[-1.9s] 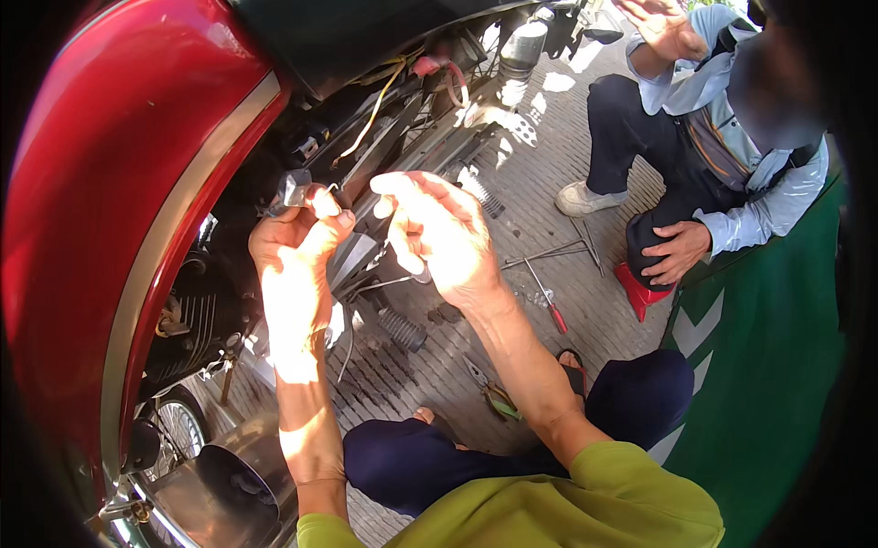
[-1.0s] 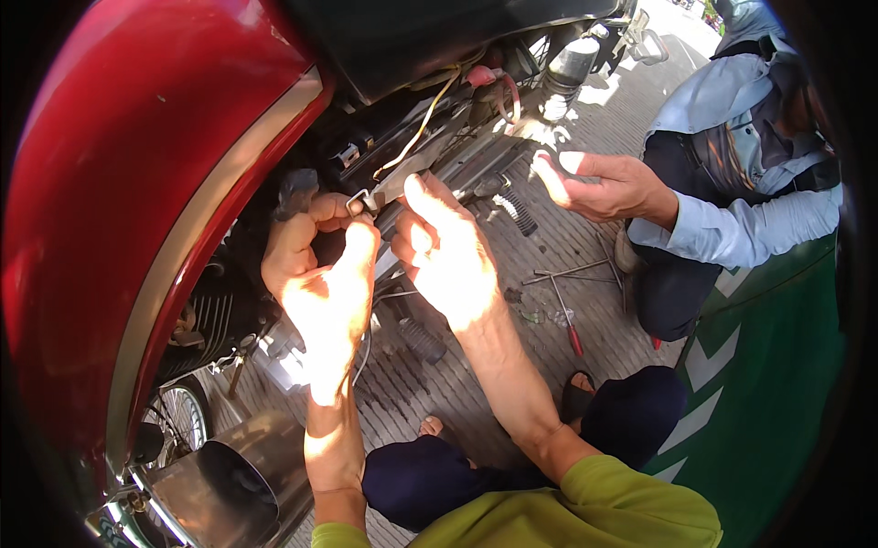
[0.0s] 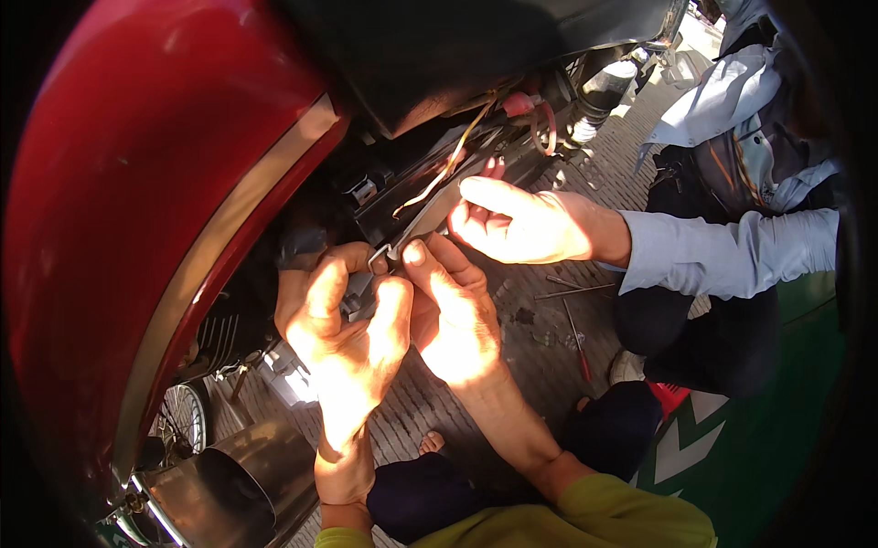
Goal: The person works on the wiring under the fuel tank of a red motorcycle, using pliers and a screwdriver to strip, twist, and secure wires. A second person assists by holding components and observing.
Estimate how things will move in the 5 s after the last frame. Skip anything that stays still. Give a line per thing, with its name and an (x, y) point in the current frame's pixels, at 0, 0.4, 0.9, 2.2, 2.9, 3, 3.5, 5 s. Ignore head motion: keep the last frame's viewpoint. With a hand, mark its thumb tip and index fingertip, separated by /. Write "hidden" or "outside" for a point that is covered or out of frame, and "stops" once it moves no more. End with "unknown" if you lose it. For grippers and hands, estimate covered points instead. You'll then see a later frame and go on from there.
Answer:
cable with grey rubber boot and ring terminal: (302, 244) (283, 240) (281, 228) hidden hidden hidden hidden hidden
rubber battery strap with metal loop: (399, 247) (368, 254) (347, 239) (301, 341) hidden hidden hidden hidden
left hand: (378, 279)/(374, 266) (345, 280)/(340, 264) (313, 269)/(313, 254) (295, 370)/(270, 357) (293, 383)/(250, 351) (299, 382)/(252, 349) (304, 361)/(291, 357) (293, 329)/(287, 316)
right hand: (419, 253)/(403, 239) (391, 260)/(383, 261) (359, 241)/(349, 243) (315, 396)/(272, 345) (276, 436)/(274, 430) (274, 438)/(271, 432) (289, 386)/(280, 375) (281, 366)/(276, 364)

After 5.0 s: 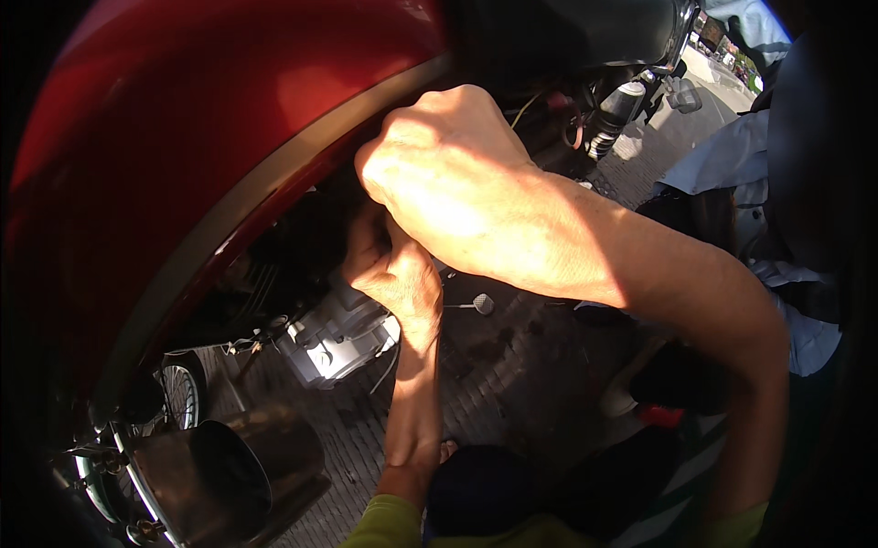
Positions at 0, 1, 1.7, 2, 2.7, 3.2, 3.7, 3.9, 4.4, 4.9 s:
yellow-handled needle-nose pliers: hidden hidden hidden hidden (515, 425) (508, 439) (442, 377) (408, 339) (439, 287) (500, 330)
cable with grey rubber boot and ring terminal: hidden (441, 165) hidden hidden (449, 169) (413, 225) hidden hidden hidden hidden
left hand: (389, 206)/(385, 196) (441, 226)/(424, 207) (403, 175)/(381, 163) (419, 166)/(402, 155) (428, 203)/(417, 193) (417, 243)/(401, 218) (383, 290)/(367, 287) (381, 274)/(371, 268) (397, 203)/(399, 209) (485, 187)/(464, 186)
right hand: (400, 201)/(402, 191) (450, 249)/(441, 214) (392, 201)/(398, 188) (400, 198)/(408, 192) (512, 455)/(530, 427) (502, 461)/(504, 457) (443, 435)/(423, 407) (413, 402)/(391, 376) (459, 344)/(439, 338) (528, 365)/(509, 329)

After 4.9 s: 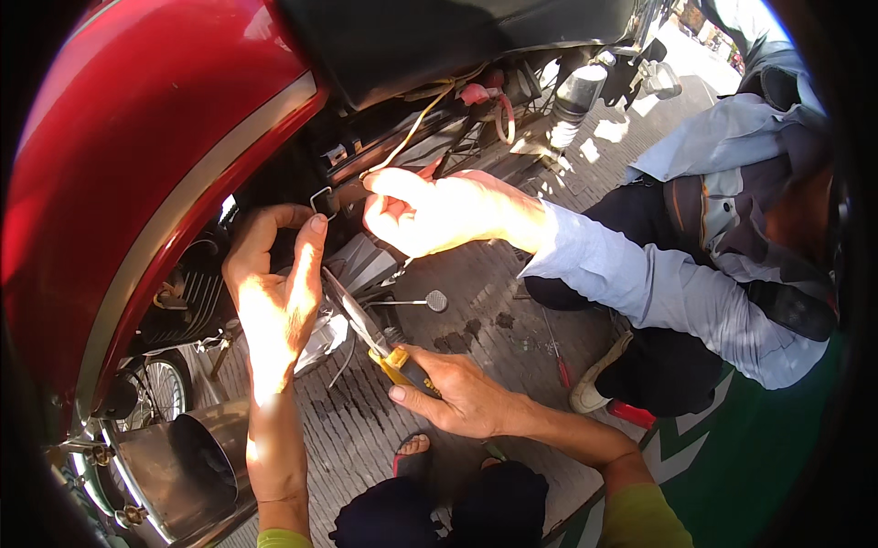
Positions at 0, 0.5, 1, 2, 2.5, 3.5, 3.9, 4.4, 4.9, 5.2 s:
yellow-handled needle-nose pliers: (383, 351) (327, 395) (288, 448) (254, 498) (229, 503) (230, 540) (232, 545) (240, 539) (224, 542) (229, 546)
left hand: (321, 217)/(309, 215) (248, 264)/(256, 260) (228, 353)/(230, 344) (237, 377)/(229, 328) (232, 403)/(219, 350) (186, 456)/(171, 429) (184, 423)/(159, 382) (162, 413)/(149, 395) (142, 446)/(138, 427) (163, 456)/(150, 432)
right hand: (395, 394)/(393, 350) (334, 462)/(326, 439) (280, 518)/(275, 488) outside/(247, 525) outside/(226, 532) outside outside outside outside outside

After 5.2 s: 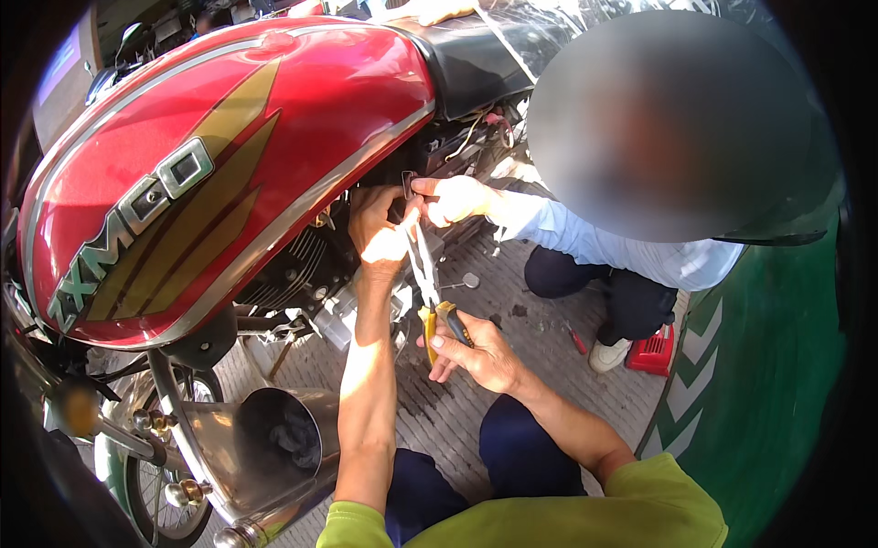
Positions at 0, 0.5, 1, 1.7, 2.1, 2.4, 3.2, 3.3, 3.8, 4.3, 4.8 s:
yellow-handled needle-nose pliers: (432, 299) (453, 274) (454, 294) (434, 319) (397, 315) (389, 304) (379, 309) (378, 309) (378, 297) stops
left hand: (416, 199)/(404, 193) (404, 187)/(405, 186) (408, 194)/(403, 194) (413, 222)/(404, 220) (377, 217)/(360, 228) (356, 218)/(347, 218) (347, 218)/(345, 217) (347, 219)/(345, 217) (347, 221)/(346, 222) (350, 216)/(350, 221) (346, 210)/(350, 214)
right hand: (432, 336)/(432, 339) (452, 315)/(452, 315) (452, 332)/(451, 334) (419, 346)/(422, 344) (393, 354)/(399, 354) (386, 343)/(391, 345) (378, 346)/(385, 348) (377, 346)/(385, 349) (379, 334)/(384, 338) stops

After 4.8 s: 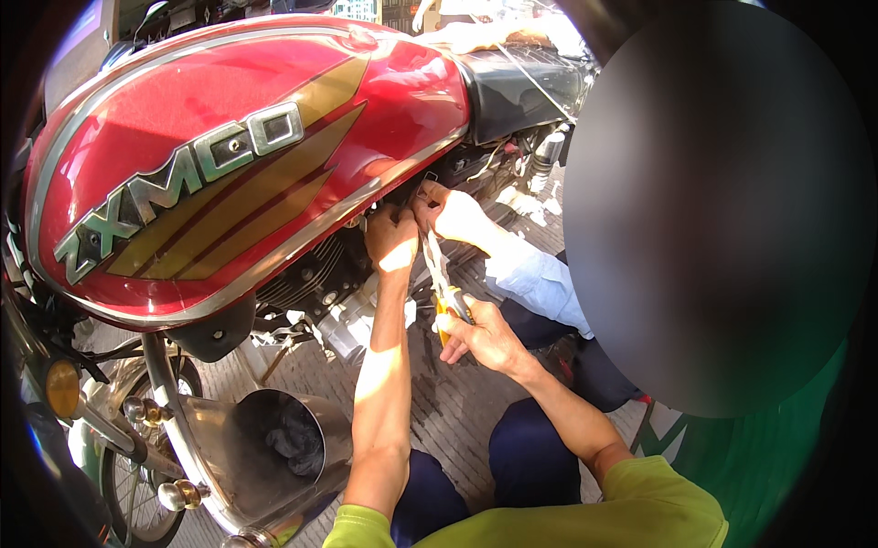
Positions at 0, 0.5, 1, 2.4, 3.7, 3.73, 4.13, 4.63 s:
yellow-handled needle-nose pliers: (442, 285) (436, 246) (414, 277) (400, 307) (382, 311) (381, 312) (370, 316) (367, 318)
left hand: (404, 206)/(403, 212) (414, 192)/(410, 197) (407, 188)/(403, 193) (405, 208)/(401, 214) (404, 213)/(401, 221) stops
right hand: (443, 318)/(443, 322) (437, 277)/(425, 287) (431, 315)/(417, 336) (414, 333)/(399, 345) (405, 338)/(394, 350) (405, 337)/(393, 350) (395, 340)/(388, 355) (390, 343)/(381, 356)

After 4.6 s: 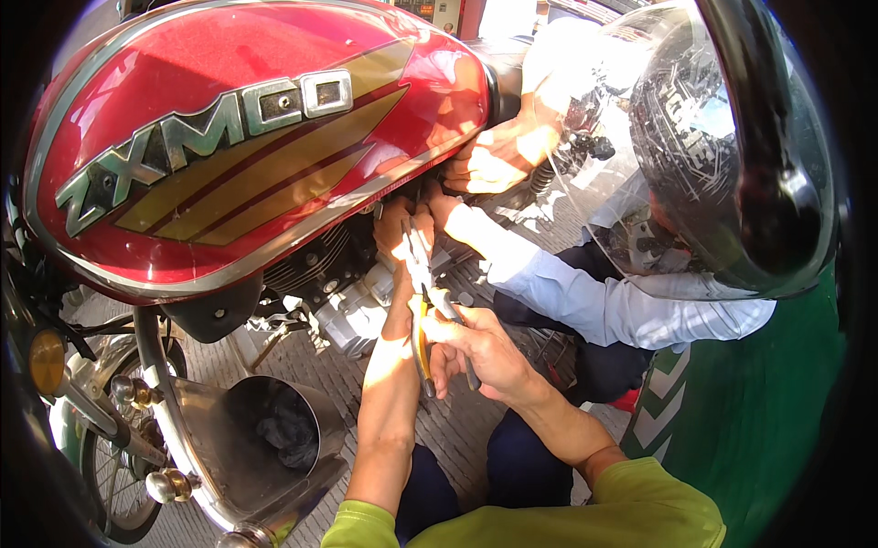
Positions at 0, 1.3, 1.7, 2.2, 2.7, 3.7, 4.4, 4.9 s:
yellow-handled needle-nose pliers: (425, 285) (504, 362) (498, 382) (502, 390) (505, 396) stops
cable with grey rubber boot and ring terminal: hidden (488, 214) (500, 207) (513, 200) (525, 194) hidden (509, 203) (525, 215)
left hand: (427, 199)/(424, 207) (485, 186)/(485, 193) (493, 189)/(493, 193) (537, 198)/(514, 196) (527, 186)/(516, 185) (510, 228)/(500, 217) (511, 213)/(500, 203) (531, 221)/(514, 212)
right hand: (430, 319)/(416, 334) (607, 352)/(605, 361) (566, 372)/(567, 371) (539, 408)/(544, 403) (537, 387)/(546, 377) (527, 233)/(530, 239) (540, 346)/(540, 342) (538, 325)/(536, 323)

